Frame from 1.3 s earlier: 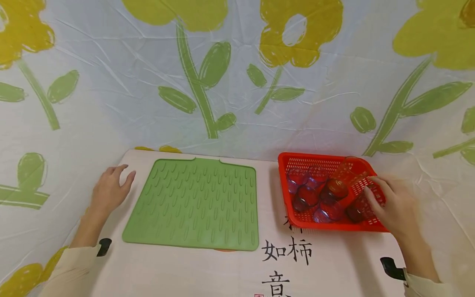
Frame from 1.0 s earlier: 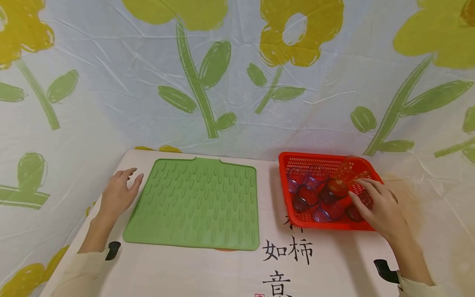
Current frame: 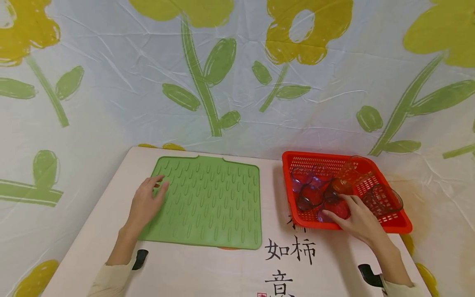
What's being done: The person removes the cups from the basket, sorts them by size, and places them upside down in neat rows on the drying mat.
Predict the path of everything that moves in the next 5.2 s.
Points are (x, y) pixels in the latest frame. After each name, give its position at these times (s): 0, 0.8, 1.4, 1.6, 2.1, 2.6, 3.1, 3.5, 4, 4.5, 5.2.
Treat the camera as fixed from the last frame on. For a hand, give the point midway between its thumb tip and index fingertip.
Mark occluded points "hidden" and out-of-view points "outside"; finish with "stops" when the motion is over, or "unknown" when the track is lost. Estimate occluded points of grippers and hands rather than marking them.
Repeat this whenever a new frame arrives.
small clear blue cup: (332, 211) (336, 207) (329, 186) (321, 184) (297, 181) (273, 181) (260, 183) (256, 184) (249, 186) (245, 189) (241, 189)
left hand: (166, 181) (180, 180) (198, 176) (205, 176) (224, 178) (240, 181) (255, 192) (253, 191) (244, 189) (241, 185) (242, 185)
right hand: (334, 206) (337, 202) (331, 180) (323, 177) (299, 174) (273, 174) (260, 177) (259, 178) (257, 182) (250, 191) (238, 189)

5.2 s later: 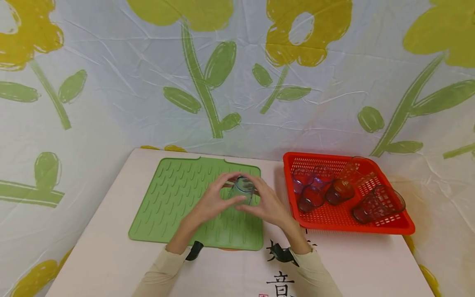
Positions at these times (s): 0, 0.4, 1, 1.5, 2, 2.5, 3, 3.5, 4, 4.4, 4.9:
small clear blue cup: (242, 191) (241, 185) (234, 174) (224, 170) (212, 166) (201, 165) (196, 166) (189, 167) stops
left hand: (243, 187) (228, 182) (204, 179) (182, 180) (161, 182) (147, 189) (147, 194) stops
right hand: (239, 191) (237, 183) (231, 172) (221, 168) (209, 164) (198, 162) (193, 163) (187, 165) stops

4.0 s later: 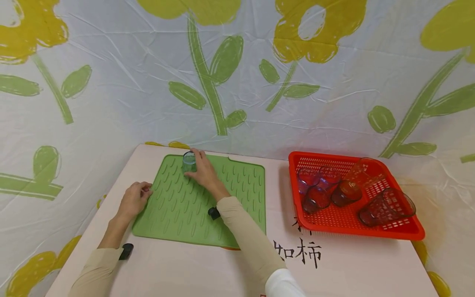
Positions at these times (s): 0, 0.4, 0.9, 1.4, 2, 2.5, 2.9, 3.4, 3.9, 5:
right hand: (188, 161) (187, 162) (190, 162) (199, 165) (211, 166) (226, 166) (244, 167) (279, 171) (305, 181) (317, 198)

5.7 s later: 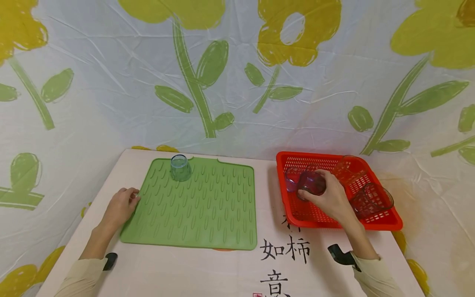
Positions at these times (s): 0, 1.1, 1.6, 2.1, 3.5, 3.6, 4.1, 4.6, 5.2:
small smoky gray cup: (311, 185) (268, 173) (248, 174) (232, 175) (223, 183) (221, 184) (222, 186) (222, 183) (217, 173)
left hand: (138, 197) (165, 186) (190, 183) (209, 184) (216, 183) (217, 182) (223, 182) (210, 180) (185, 185)
right hand: (310, 183) (266, 171) (246, 172) (230, 172) (229, 184) (227, 187) (221, 188) (220, 183) (216, 172)

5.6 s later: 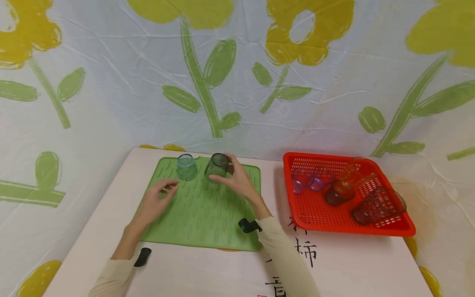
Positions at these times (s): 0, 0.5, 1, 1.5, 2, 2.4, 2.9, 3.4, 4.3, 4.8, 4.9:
left hand: (176, 186) (157, 190) (144, 195) (144, 198) stops
right hand: (217, 166) (211, 163) (213, 164) (210, 165) (210, 167) (216, 165) (232, 162) (257, 159) (298, 169) (300, 176) (300, 177)

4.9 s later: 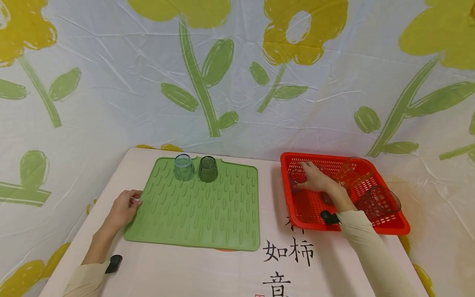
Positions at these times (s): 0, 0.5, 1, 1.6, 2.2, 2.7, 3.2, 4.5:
small clear blue cup: (298, 180) (297, 178) (301, 176) (305, 173) (294, 174) (276, 180) (259, 184) (227, 189)
left hand: (140, 199) (140, 198) (141, 199) (140, 198) (139, 197) (140, 196) (148, 192) (208, 184)
right hand: (297, 176) (295, 178) (299, 176) (304, 173) (291, 173) (274, 178) (257, 183) (224, 186)

